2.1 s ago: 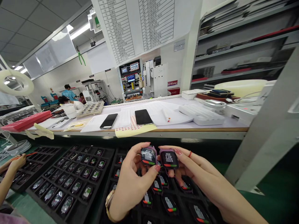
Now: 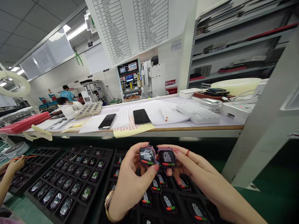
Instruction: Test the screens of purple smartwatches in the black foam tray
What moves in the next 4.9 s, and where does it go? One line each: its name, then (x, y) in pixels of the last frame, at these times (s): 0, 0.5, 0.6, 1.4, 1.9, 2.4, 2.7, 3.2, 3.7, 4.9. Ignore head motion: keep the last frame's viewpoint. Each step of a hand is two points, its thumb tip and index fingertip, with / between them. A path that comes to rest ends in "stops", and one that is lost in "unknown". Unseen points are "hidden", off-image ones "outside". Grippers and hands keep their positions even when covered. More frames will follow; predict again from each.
right hand: (168, 147)/(156, 147) (170, 147)/(157, 148) (171, 147)/(157, 148) (169, 146)/(156, 147) (169, 147)/(156, 147) (169, 147)/(156, 146) (170, 147)/(155, 147) (172, 146)/(157, 145) (173, 146)/(158, 145) (174, 144)/(159, 144)

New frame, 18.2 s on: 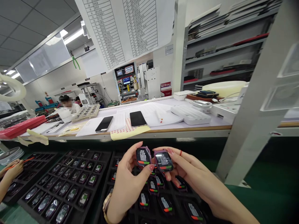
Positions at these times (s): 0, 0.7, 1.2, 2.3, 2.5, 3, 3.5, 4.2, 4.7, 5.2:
purple smartwatch: (143, 156) (142, 156) (141, 156) (142, 155) (142, 156) (144, 156) (142, 154) (143, 153) (131, 160) (119, 181)
purple smartwatch: (164, 161) (163, 159) (163, 160) (164, 159) (164, 159) (164, 157) (162, 154) (162, 153) (178, 154) (173, 188)
left hand: (152, 164)/(141, 144) (150, 162)/(139, 143) (151, 162)/(139, 143) (151, 162)/(140, 142) (151, 163)/(140, 143) (152, 164)/(142, 144) (150, 161)/(140, 142) (148, 159)/(140, 143) (136, 166)/(129, 150) (123, 187)/(119, 172)
right hand: (166, 148)/(152, 151) (165, 147)/(152, 150) (164, 148)/(152, 149) (166, 148)/(152, 150) (166, 148)/(153, 149) (167, 146)/(154, 145) (158, 153)/(152, 146) (161, 153)/(153, 144) (171, 162)/(170, 142) (174, 196)/(167, 179)

